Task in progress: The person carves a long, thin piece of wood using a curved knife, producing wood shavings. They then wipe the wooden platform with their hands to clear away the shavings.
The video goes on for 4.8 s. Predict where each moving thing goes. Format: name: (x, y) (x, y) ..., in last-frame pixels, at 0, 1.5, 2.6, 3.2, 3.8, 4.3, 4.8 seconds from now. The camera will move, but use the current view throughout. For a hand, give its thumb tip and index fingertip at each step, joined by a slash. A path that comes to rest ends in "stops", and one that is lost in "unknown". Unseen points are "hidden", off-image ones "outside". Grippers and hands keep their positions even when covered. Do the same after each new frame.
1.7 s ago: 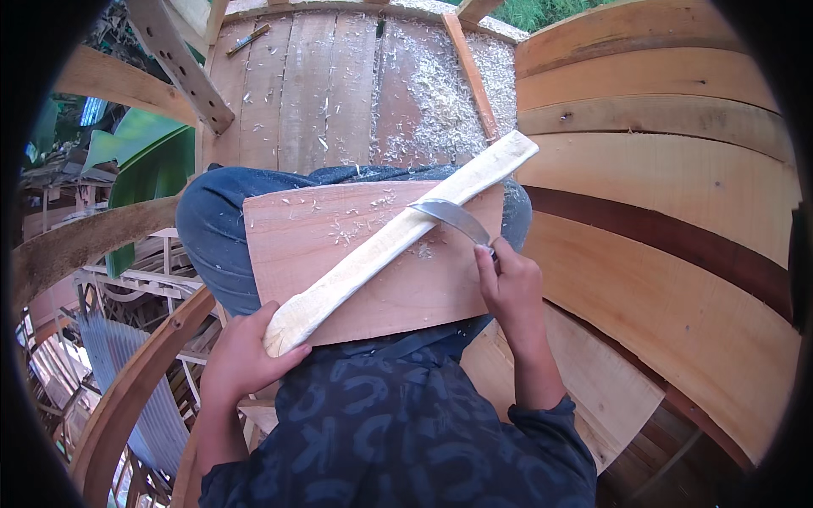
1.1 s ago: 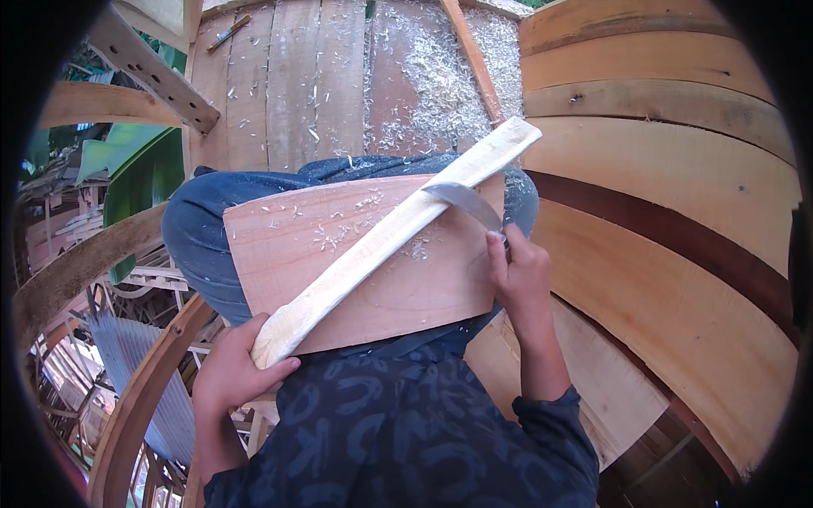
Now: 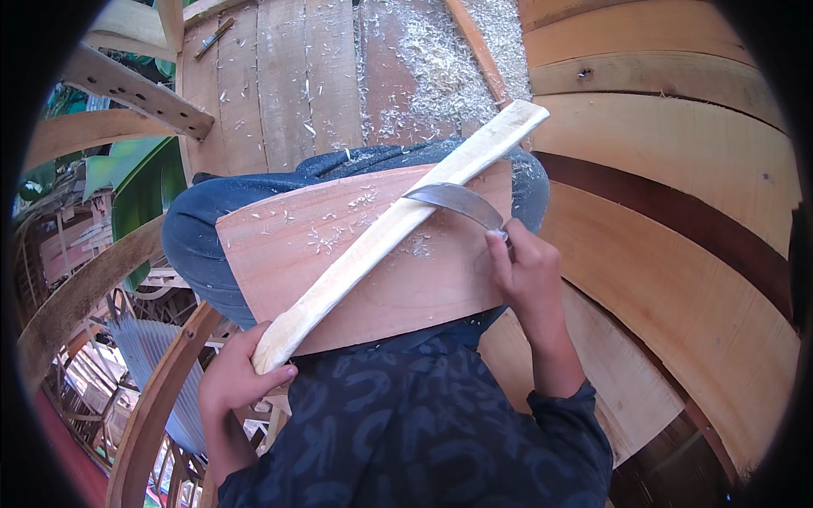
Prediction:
long pale wooden stick: (400, 220) (399, 213) (398, 215) (438, 196) stops
curved knife: (481, 211) (503, 171) (489, 184) (507, 190) (545, 203) (545, 193) (545, 193)
left hand: (296, 373)/(288, 334) (296, 373)/(292, 329) (289, 346)/(258, 323) (336, 177)/(338, 135) (415, 20)/outside (418, 5)/outside outside
right hand: (489, 231)/(507, 242) (500, 202)/(514, 220) (495, 201)/(510, 215) (502, 206)/(511, 222) (537, 205)/(522, 238) (535, 202)/(520, 232) (535, 202)/(517, 228)

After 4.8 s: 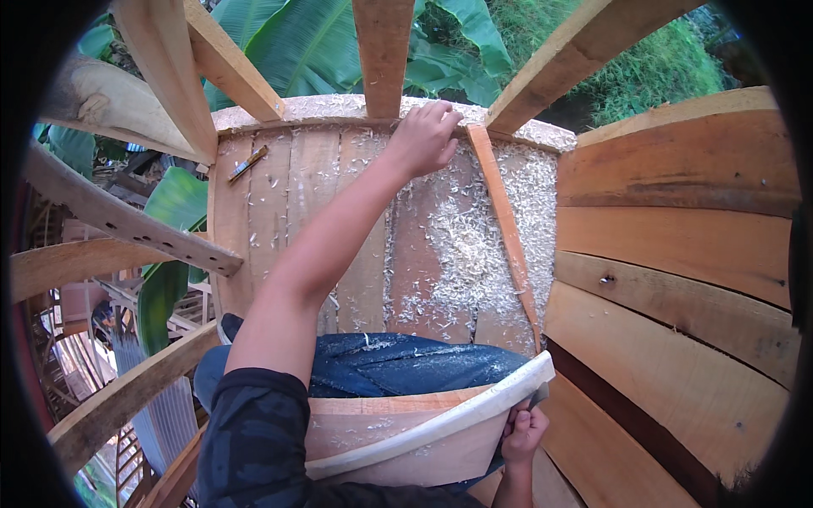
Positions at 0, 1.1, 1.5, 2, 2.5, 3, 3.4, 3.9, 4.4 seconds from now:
left hand: (454, 139)/(456, 121) (352, 114)/(350, 112) (355, 117)/(357, 110) (388, 165)/(392, 159) (464, 135)/(454, 113) (478, 136)/(468, 114) (451, 151)/(456, 133) (420, 206)/(424, 165) (445, 200)/(448, 156)

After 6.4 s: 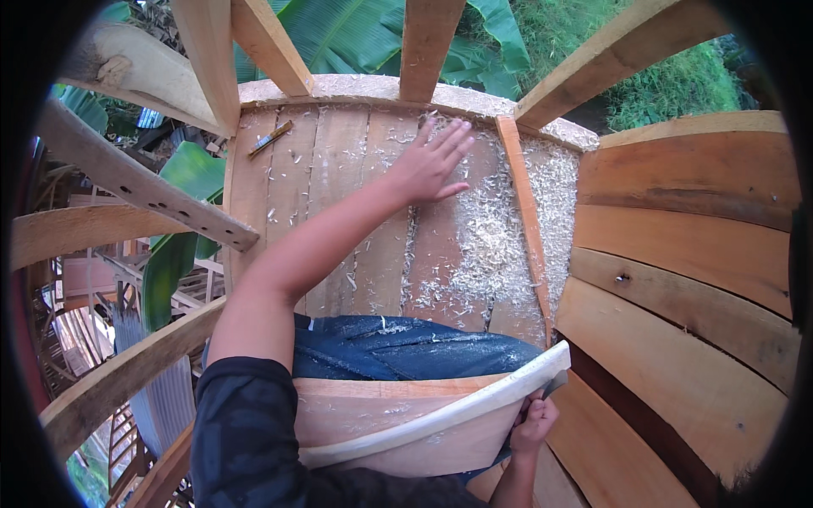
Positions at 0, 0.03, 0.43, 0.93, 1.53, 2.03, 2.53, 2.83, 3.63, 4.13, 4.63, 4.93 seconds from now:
left hand: (469, 186)/(469, 136) (472, 192)/(476, 142) (485, 190)/(474, 138) (452, 173)/(445, 135) (440, 162)/(439, 120) (451, 181)/(452, 134) (479, 186)/(474, 139) (475, 174)/(455, 128) (420, 160)/(405, 115) (406, 159)/(371, 115) (377, 189)/(352, 140) (420, 236)/(429, 185)

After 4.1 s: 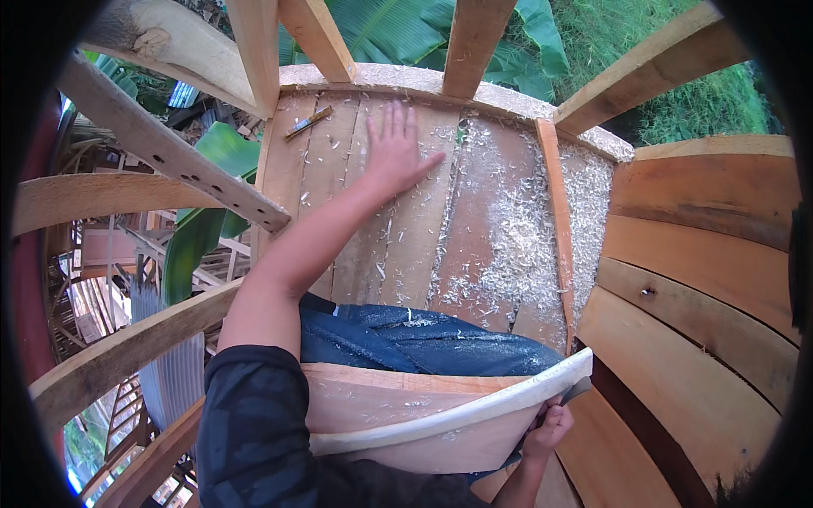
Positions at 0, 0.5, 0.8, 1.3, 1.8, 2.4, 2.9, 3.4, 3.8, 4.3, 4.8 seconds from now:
left hand: (444, 154)/(412, 108) (413, 181)/(391, 131) (453, 232)/(465, 182) (456, 206)/(476, 161) (432, 232)/(461, 197) (418, 262)/(438, 250) (433, 257)/(434, 249) (426, 279)/(430, 272) (446, 222)/(450, 211) (441, 190)/(452, 182) (436, 217)/(444, 210)

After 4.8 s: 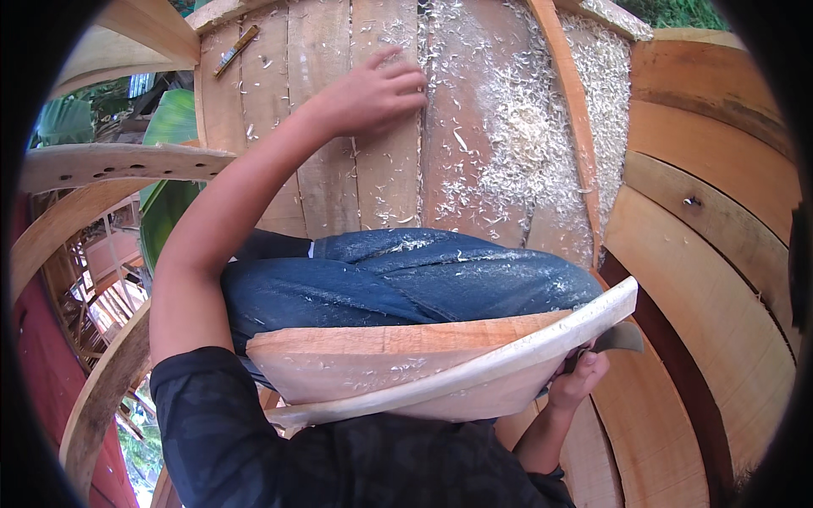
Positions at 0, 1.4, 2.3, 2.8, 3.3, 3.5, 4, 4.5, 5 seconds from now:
pile of wood shavings: (528, 135) (528, 135) (528, 135) (528, 135) (523, 153) (517, 136) (518, 122) stops
left hand: (411, 114)/(420, 104) (415, 173)/(422, 141) (404, 187)/(440, 171) (422, 96)/(397, 35) (512, 174)/(544, 138) (505, 106)/(519, 62) (475, 78)/(469, 29) (480, 80)/(481, 28) (463, 67)/(467, 21)

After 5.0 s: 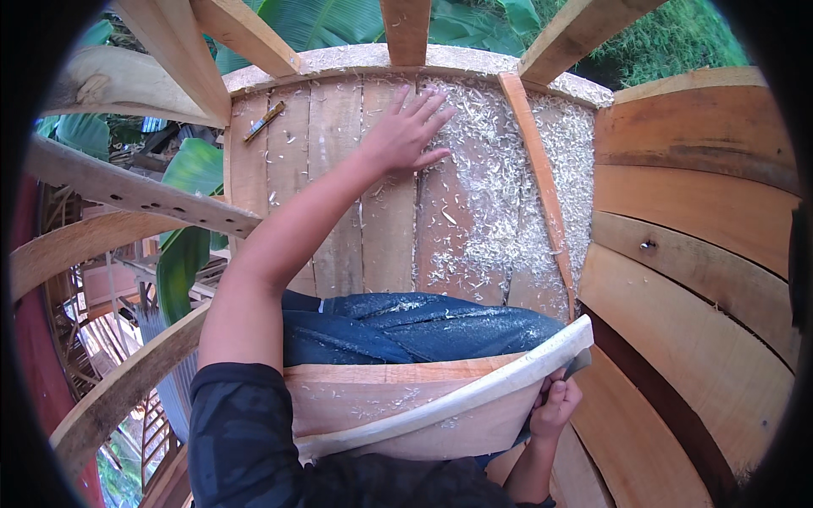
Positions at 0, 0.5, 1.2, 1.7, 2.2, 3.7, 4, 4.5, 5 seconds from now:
curved knife: (577, 363) (593, 363) (571, 213) (578, 212) stops
pile of wood shavings: (493, 193) (493, 191) (492, 189) (488, 195) (488, 195) (458, 172) (468, 163) (468, 167) (481, 184)
left hand: (449, 152)/(453, 109) (450, 151)/(456, 109) (428, 145)/(426, 101) (417, 149)/(415, 106) (396, 190)/(408, 140) (409, 222)/(435, 186) (423, 165)/(441, 128) (426, 138)/(426, 98) (411, 125)/(403, 88)
right hand: (562, 381)/(539, 384) (584, 379)/(557, 388) (570, 230)/(568, 243) (566, 225)/(571, 230) (514, 232)/(527, 227) (447, 203)/(442, 160) (455, 221)/(449, 174) (451, 167)/(465, 121) (436, 136)/(462, 95)

